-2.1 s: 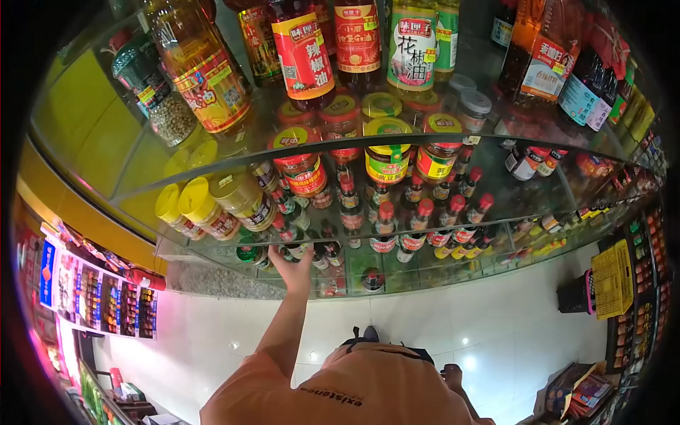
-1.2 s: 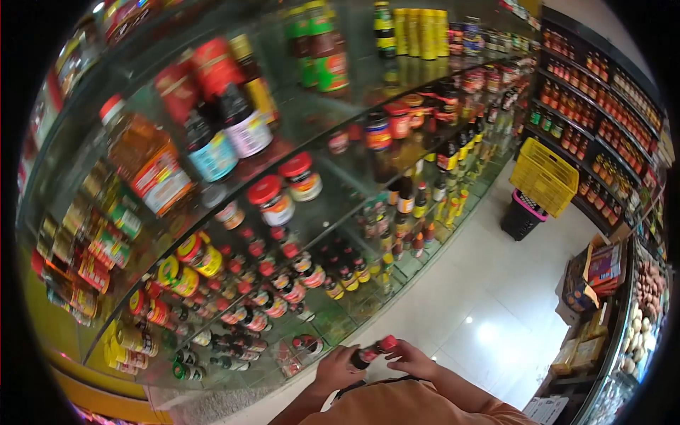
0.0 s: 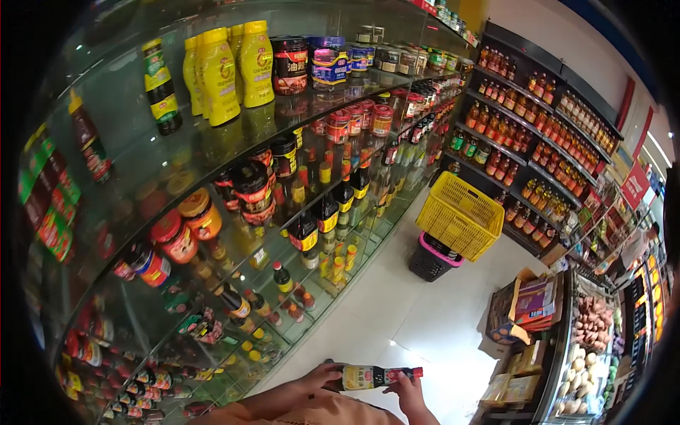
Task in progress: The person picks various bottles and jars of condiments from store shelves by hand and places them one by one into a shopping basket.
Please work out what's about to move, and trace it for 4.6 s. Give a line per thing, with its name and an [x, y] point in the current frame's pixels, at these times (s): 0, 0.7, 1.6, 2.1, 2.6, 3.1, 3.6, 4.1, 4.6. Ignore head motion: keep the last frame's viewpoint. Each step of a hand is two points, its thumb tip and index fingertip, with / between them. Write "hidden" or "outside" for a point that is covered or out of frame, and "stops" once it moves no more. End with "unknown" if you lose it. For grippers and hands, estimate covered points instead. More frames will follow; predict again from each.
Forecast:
red-capped sauce bottle with pale label: [372, 377] [418, 302] [475, 250] [477, 211] [493, 199] [479, 225] [471, 233] hidden hidden
left hand: [341, 375]/[349, 369] [395, 294]/[398, 297] [463, 245]/[462, 244] [465, 208]/[463, 210] [418, 244]/[415, 248] [460, 290]/[455, 295] [472, 279]/[468, 283] [460, 307]/[459, 308] [461, 356]/[460, 357]
right hand: [400, 374]/[395, 372] [453, 305]/[450, 301] [499, 251]/[494, 251] [498, 211]/[496, 212] [503, 200]/[504, 201] [478, 225]/[479, 225] [475, 234]/[474, 233] [468, 209]/[467, 208] [441, 265]/[437, 264]

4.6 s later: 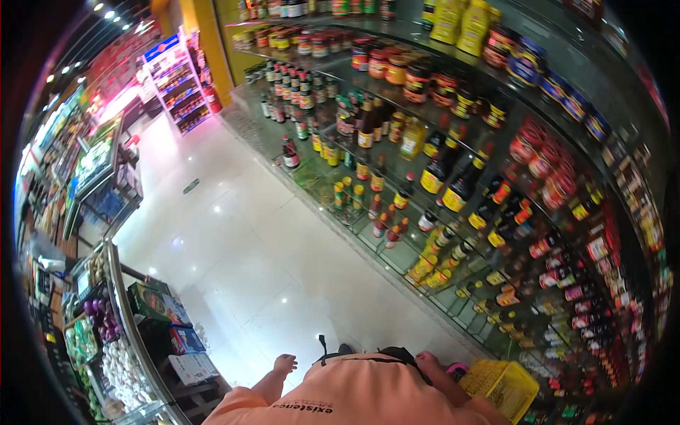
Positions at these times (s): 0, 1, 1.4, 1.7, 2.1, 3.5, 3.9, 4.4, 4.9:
green-lidded glass jar: hidden [249, 76] [249, 76] [249, 76] [249, 76] [248, 75] [248, 80] [246, 112] [271, 143]
left hand: [294, 357]/[295, 358] [281, 296]/[282, 298] [266, 289]/[268, 292] [235, 255]/[238, 259] [211, 243]/[214, 246] [191, 158]/[192, 161] [198, 149]/[198, 152] [234, 100]/[242, 105] [259, 128]/[266, 133]
right hand: [416, 360]/[418, 356] [388, 247]/[390, 249] [357, 241]/[360, 243] [316, 207]/[318, 208] [302, 191]/[305, 193] [240, 72]/[244, 64] [239, 75]/[247, 68] [245, 95]/[254, 97] [265, 130]/[274, 134]

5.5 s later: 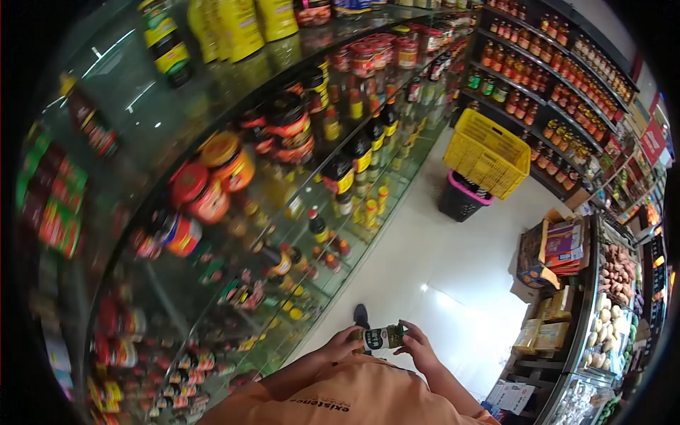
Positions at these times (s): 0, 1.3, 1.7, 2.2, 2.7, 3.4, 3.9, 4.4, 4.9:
green-lidded glass jar: [382, 338] [480, 200] [485, 170] [505, 135] [497, 153] [489, 182] hidden hidden hidden
left hand: [363, 342]/[366, 332] [468, 184]/[469, 187] [476, 154]/[479, 158] [450, 141]/[449, 147] [448, 222]/[440, 221] [491, 226]/[486, 232] [496, 257]/[490, 262] [496, 301]/[495, 303] [497, 312]/[496, 314]
right hand: [404, 337]/[401, 324] [505, 183]/[497, 181] [505, 157]/[499, 156] [515, 128]/[513, 128] [498, 144]/[498, 146] [488, 172]/[488, 174] [497, 135]/[495, 134] [479, 204]/[474, 202] [442, 225]/[441, 225]

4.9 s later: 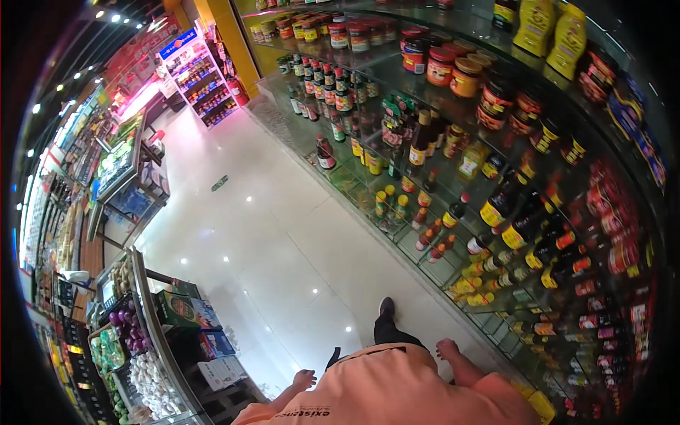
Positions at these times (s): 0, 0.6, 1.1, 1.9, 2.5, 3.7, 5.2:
black-capped bottle with yellow and red label: hidden hidden [354, 139] [354, 139] [340, 137] [326, 193] [455, 344]
left hand: [315, 371]/[314, 371] [301, 314]/[303, 316] [272, 297]/[273, 301] [242, 243]/[243, 250] [248, 180]/[250, 184] [315, 170]/[326, 176] [474, 316]/[461, 320]
right hand: [437, 345]/[437, 346] [427, 270]/[428, 272] [356, 230]/[360, 231] [346, 126]/[359, 124] [331, 131]/[336, 127] [329, 193]/[331, 201] [464, 375]/[463, 380]

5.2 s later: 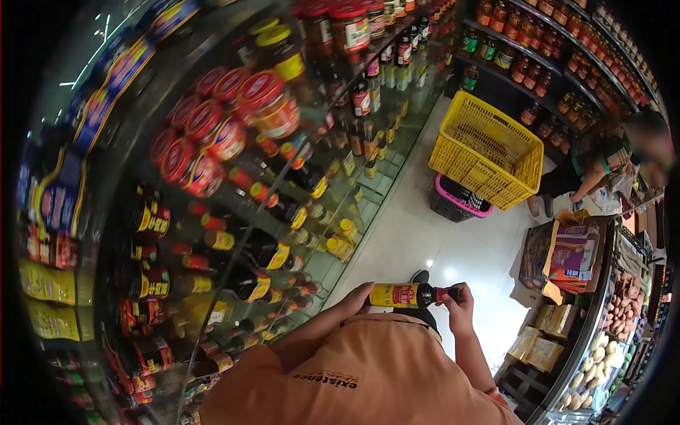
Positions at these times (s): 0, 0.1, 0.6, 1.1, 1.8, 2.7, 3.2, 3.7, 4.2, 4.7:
black-capped bottle with yellow and red label: [406, 295] [426, 275] [517, 212] [513, 128] [487, 158] hidden hidden hidden hidden hidden
tall gold-capped bottle with cream label: hidden hidden hidden hidden hidden [311, 219] [311, 219] [311, 219] [316, 228] [344, 258]
left hand: [372, 284]/[378, 293] [390, 270]/[397, 278] [370, 262]/[369, 266] [388, 228]/[387, 233] [433, 284]/[428, 286] [464, 318]/[463, 319] [452, 368]/[452, 366] [449, 369]/[449, 367] [396, 376]/[397, 373] [331, 374]/[332, 372]
right hand: [443, 295]/[448, 291] [463, 273]/[468, 271] [524, 211]/[528, 203] [522, 129]/[528, 131] [486, 157]/[489, 155] [477, 146]/[478, 144] [453, 269]/[448, 265] [333, 257]/[322, 245] [293, 243]/[290, 230] [327, 272]/[325, 261]

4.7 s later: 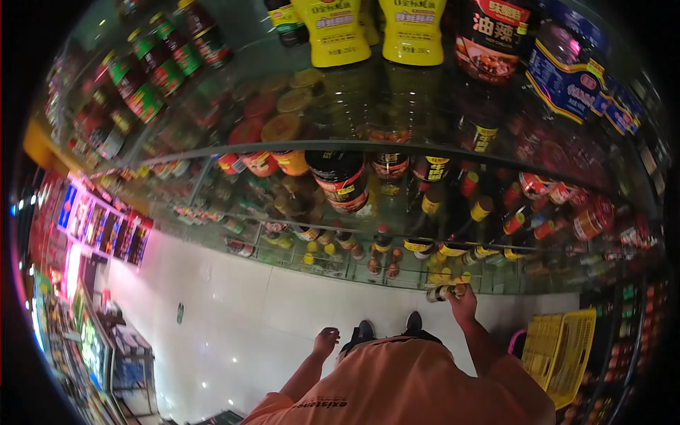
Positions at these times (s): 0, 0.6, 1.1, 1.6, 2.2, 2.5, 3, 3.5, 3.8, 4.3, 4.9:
tall gold-capped bottle with cream label: [444, 293] [426, 332] [469, 358] [504, 367] [566, 357] [563, 354] [538, 356] hidden hidden hidden hidden
large dark soy sauce bottle with yellow label: [423, 234] [423, 234] [423, 234] [423, 234] [423, 234] [423, 234] [423, 234] [423, 234] [423, 234] [424, 234] [438, 291]
left hand: [336, 332]/[337, 330] [397, 340]/[407, 318] [462, 376]/[473, 356] [515, 374]/[519, 360] [511, 320]/[507, 316] [469, 322]/[463, 319] [462, 384]/[453, 387] [462, 396]/[458, 395] [461, 361]/[455, 354] [451, 223]/[428, 213] [470, 297]/[462, 286]
right hand: [449, 295]/[458, 289] [473, 341]/[474, 342] [541, 378]/[547, 364] [566, 387]/[570, 378] [598, 359]/[600, 362] [586, 350]/[588, 354] [562, 354]/[563, 354] [555, 353]/[556, 351] [557, 348]/[558, 350] [555, 343]/[554, 341] [520, 341]/[524, 331]

